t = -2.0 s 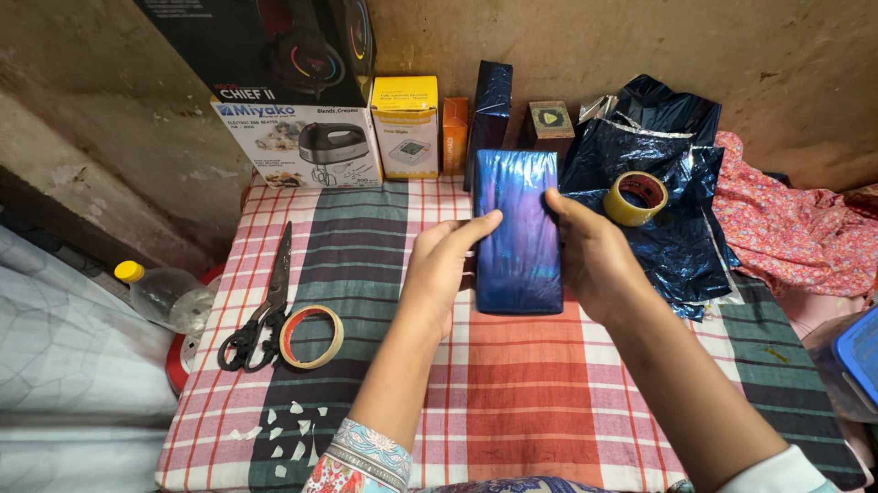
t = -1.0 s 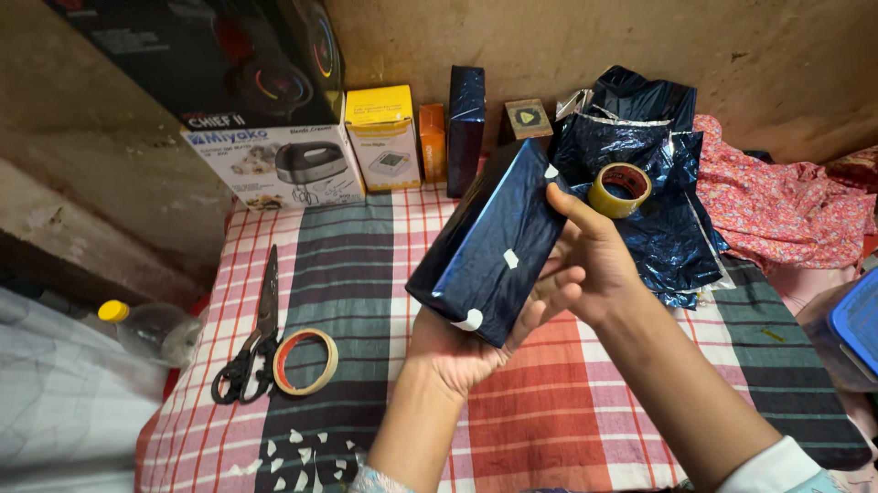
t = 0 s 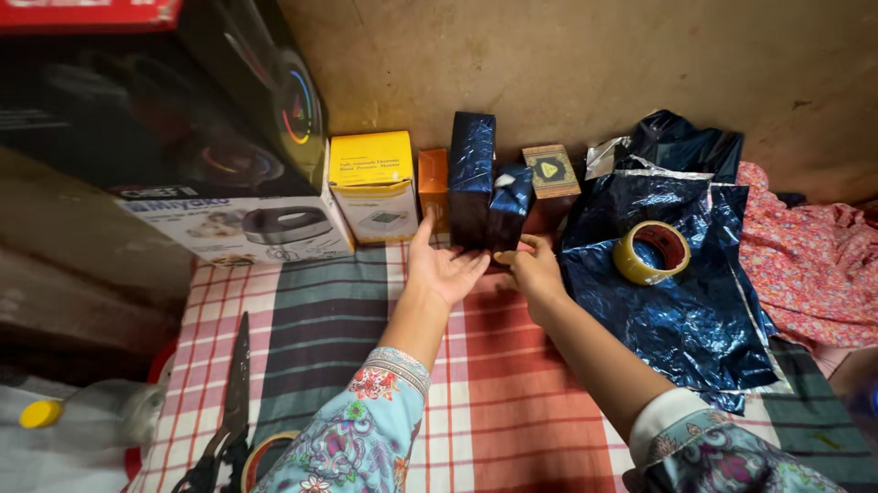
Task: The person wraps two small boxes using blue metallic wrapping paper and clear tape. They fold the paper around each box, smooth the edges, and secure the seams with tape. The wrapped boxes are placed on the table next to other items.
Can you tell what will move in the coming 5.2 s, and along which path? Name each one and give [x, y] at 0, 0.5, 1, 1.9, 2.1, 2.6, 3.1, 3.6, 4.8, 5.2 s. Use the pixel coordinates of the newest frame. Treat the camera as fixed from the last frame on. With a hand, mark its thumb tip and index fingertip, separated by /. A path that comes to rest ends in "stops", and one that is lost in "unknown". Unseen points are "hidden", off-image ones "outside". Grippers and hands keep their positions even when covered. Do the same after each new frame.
small blue foil-wrapped box: [509, 210] [516, 171] [503, 184] stops
brown and gold perfume box: [550, 185] [550, 185] [550, 185] [550, 185] [550, 185] [552, 178] [576, 216] [518, 445] outside outside
yellow tape roll: [650, 253] [650, 253] [650, 253] [650, 253] [650, 253] [650, 253] [650, 253] [650, 253] [708, 256] [800, 302]
blue and silver wrapping sheet: [664, 281] [664, 281] [664, 281] [664, 281] [664, 281] [664, 281] [664, 281] [664, 281] [633, 280] [669, 265]
left hand: [429, 209]/[471, 244] [443, 213]/[456, 206] [440, 224]/[463, 224] [452, 215]/[472, 232] [432, 237]/[444, 251] [432, 282]/[435, 276] [433, 370]/[431, 356] [477, 423]/[453, 375] [593, 324]/[600, 313] [638, 290]/[644, 255]
right hand: [502, 252]/[518, 235] [509, 208]/[512, 217] [496, 223]/[493, 235] [482, 225]/[482, 228] [498, 229]/[501, 224] [521, 213]/[561, 174] [557, 237]/[605, 208] [530, 443]/[534, 370] [709, 292]/[716, 280] [792, 333]/[807, 331]

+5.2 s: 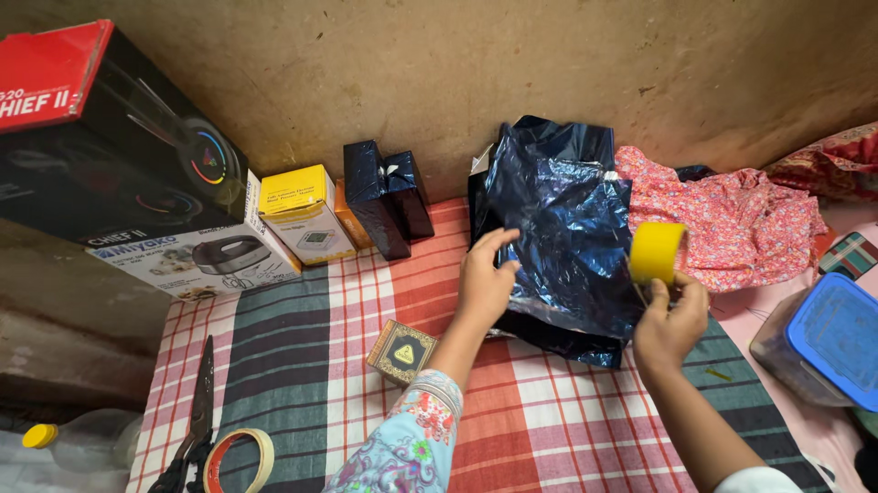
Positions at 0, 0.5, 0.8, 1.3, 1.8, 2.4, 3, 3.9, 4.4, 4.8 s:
brown and gold perfume box: [402, 353] [402, 353] [402, 353] [402, 353] [402, 353] [402, 353] [402, 353] [375, 469] outside outside
yellow tape roll: [657, 252] [656, 219] [660, 238] [541, 295] [555, 261] [502, 301] stops
blue and silver wrapping sheet: [565, 240] [520, 182] [520, 168] [555, 130] [371, 200] [297, 306] [315, 368] [353, 384] [443, 375] [414, 378]
left hand: [514, 264]/[515, 234] [455, 214]/[451, 169] [457, 217]/[446, 177] [493, 207]/[484, 160] [320, 297]/[294, 257] [245, 429]/[207, 404] [274, 463]/[249, 428] [447, 474]/[429, 416] [508, 476]/[480, 445] [272, 411]/[310, 389]
right hand: [659, 280]/[670, 276] [656, 253]/[665, 245] [643, 283]/[650, 276] [561, 325]/[550, 309] [572, 292]/[568, 274] [417, 350]/[416, 312] outside/[371, 389] [484, 398]/[530, 312] [575, 381]/[501, 312] [570, 392]/[494, 318]

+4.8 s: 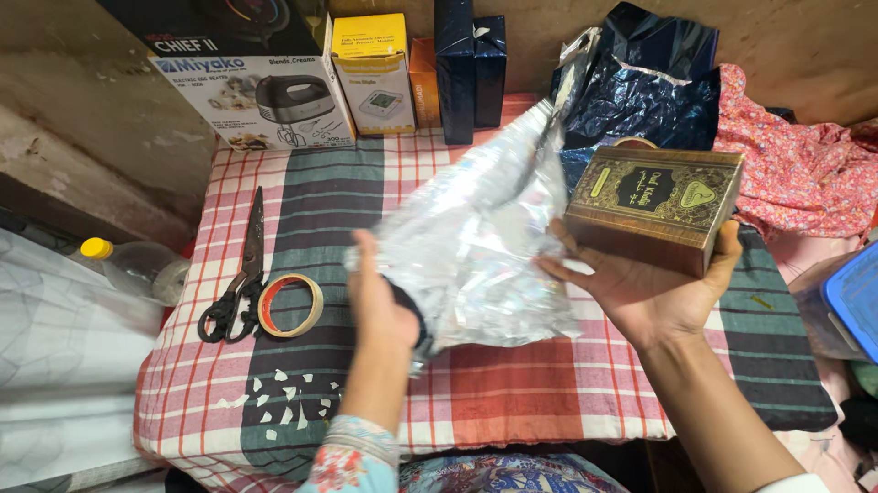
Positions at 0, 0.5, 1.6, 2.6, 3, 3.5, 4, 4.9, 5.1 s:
brown and gold perfume box: [653, 208] [617, 229] [711, 215] [599, 274] [536, 254] [441, 290] [432, 282] [406, 284] [408, 282]
blue and silver wrapping sheet: [480, 246] [402, 214] [531, 256] [428, 214] [465, 271] [505, 319] [516, 310] [514, 300] [517, 296]
left hand: [360, 236]/[386, 232] [332, 244]/[337, 226] [549, 289]/[532, 300] [249, 302]/[279, 275] [272, 285]/[205, 331] [456, 285]/[407, 255] [425, 276]/[412, 275] [377, 287]/[364, 243] [411, 289]/[409, 245]
right hand: [734, 221]/[619, 173] [702, 219]/[595, 172] [748, 192]/[636, 159] [657, 278]/[610, 246] [616, 235]/[547, 220] [512, 255]/[482, 285] [505, 326]/[509, 287] [446, 338]/[418, 253] [444, 328]/[419, 252]

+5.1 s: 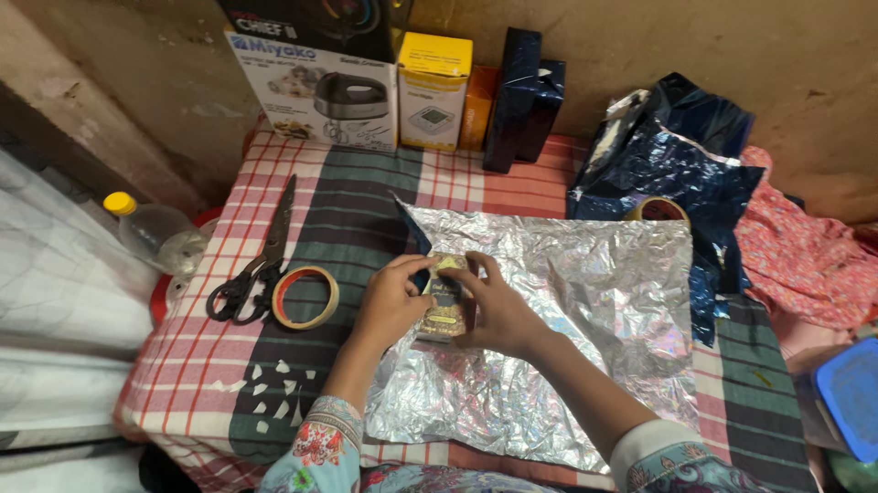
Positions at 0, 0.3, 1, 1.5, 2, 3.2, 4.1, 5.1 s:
blue and silver wrapping sheet: [535, 331] [541, 343] [539, 339] [539, 338] [543, 346] [527, 332] [547, 330] [554, 321]
left hand: [429, 307]/[434, 264] [416, 304]/[434, 250] [434, 341]/[452, 257] [451, 336]/[445, 246] [440, 276]/[425, 238] [382, 264]/[392, 243] [437, 315]/[430, 265] [436, 301]/[394, 229]
right hand: [458, 351]/[445, 273] [455, 355]/[447, 277] [456, 352]/[472, 258] [458, 350]/[463, 257] [464, 359]/[462, 270] [466, 362]/[464, 278] [462, 360]/[459, 277] [469, 347]/[463, 264]

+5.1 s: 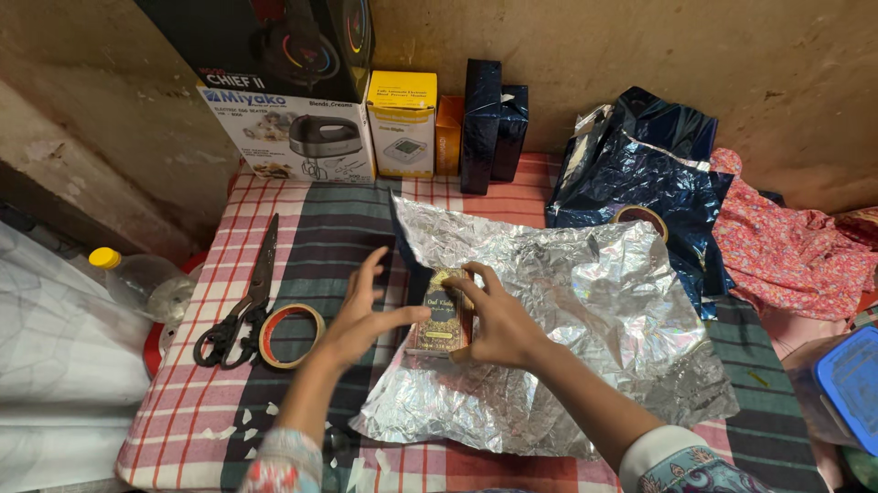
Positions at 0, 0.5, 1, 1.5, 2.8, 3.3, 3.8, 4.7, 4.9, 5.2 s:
brown and gold perfume box: [442, 315] [442, 304] [441, 296] [435, 292] [439, 300] [451, 303] [455, 303] [440, 311] [441, 318] [447, 314]
blue and silver wrapping sheet: [542, 333] [524, 324] [515, 335] [514, 331] [528, 332] [531, 333] [538, 337] [511, 288] [519, 286] [526, 282]
left hand: [421, 320]/[378, 249] [372, 344]/[368, 286] [356, 330]/[355, 282] [358, 333]/[354, 288] [395, 321]/[412, 278] [427, 294]/[440, 279] [434, 328]/[447, 260] [459, 338]/[414, 288] [456, 342]/[413, 286] [439, 330]/[437, 265]
right hand: [459, 364]/[448, 280] [455, 354]/[450, 275] [460, 323]/[461, 267] [448, 340]/[445, 264] [451, 350]/[447, 276] [448, 349]/[451, 279] [456, 353]/[450, 280] [460, 340]/[472, 326] [469, 351]/[480, 338] [475, 347]/[487, 344]

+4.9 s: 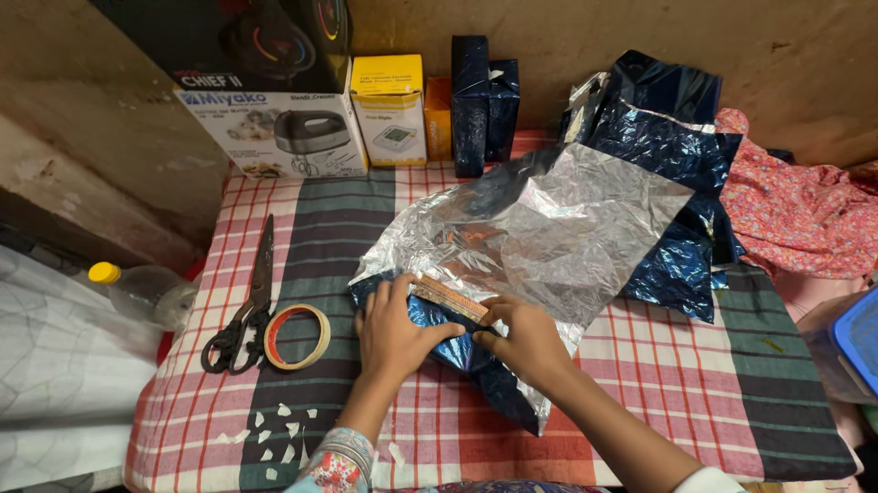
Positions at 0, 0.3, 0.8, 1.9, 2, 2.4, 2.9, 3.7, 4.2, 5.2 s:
brown and gold perfume box: [444, 310] [450, 305] [451, 311] [456, 317] [458, 316] [461, 316] [465, 314] [469, 313] [470, 307] [458, 323]
blue and silver wrapping sheet: [521, 270] [528, 265] [491, 260] [463, 250] [464, 250] [460, 249] [459, 247] [458, 250] [456, 251] [454, 262]
left hand: [461, 333]/[413, 280] [443, 322]/[436, 256] [443, 320]/[438, 308] [451, 320]/[439, 318] [453, 320]/[441, 319] [456, 322]/[444, 319] [462, 324]/[447, 315] [461, 317]/[451, 304] [452, 316]/[464, 306] [453, 320]/[445, 305]
right hand: [475, 341]/[486, 326] [482, 335]/[493, 331] [489, 330]/[494, 321] [483, 325]/[487, 315] [484, 325]/[488, 317] [491, 320]/[492, 311] [482, 320]/[495, 308] [505, 304]/[498, 301] [510, 292]/[500, 297] [316, 399]/[304, 389]

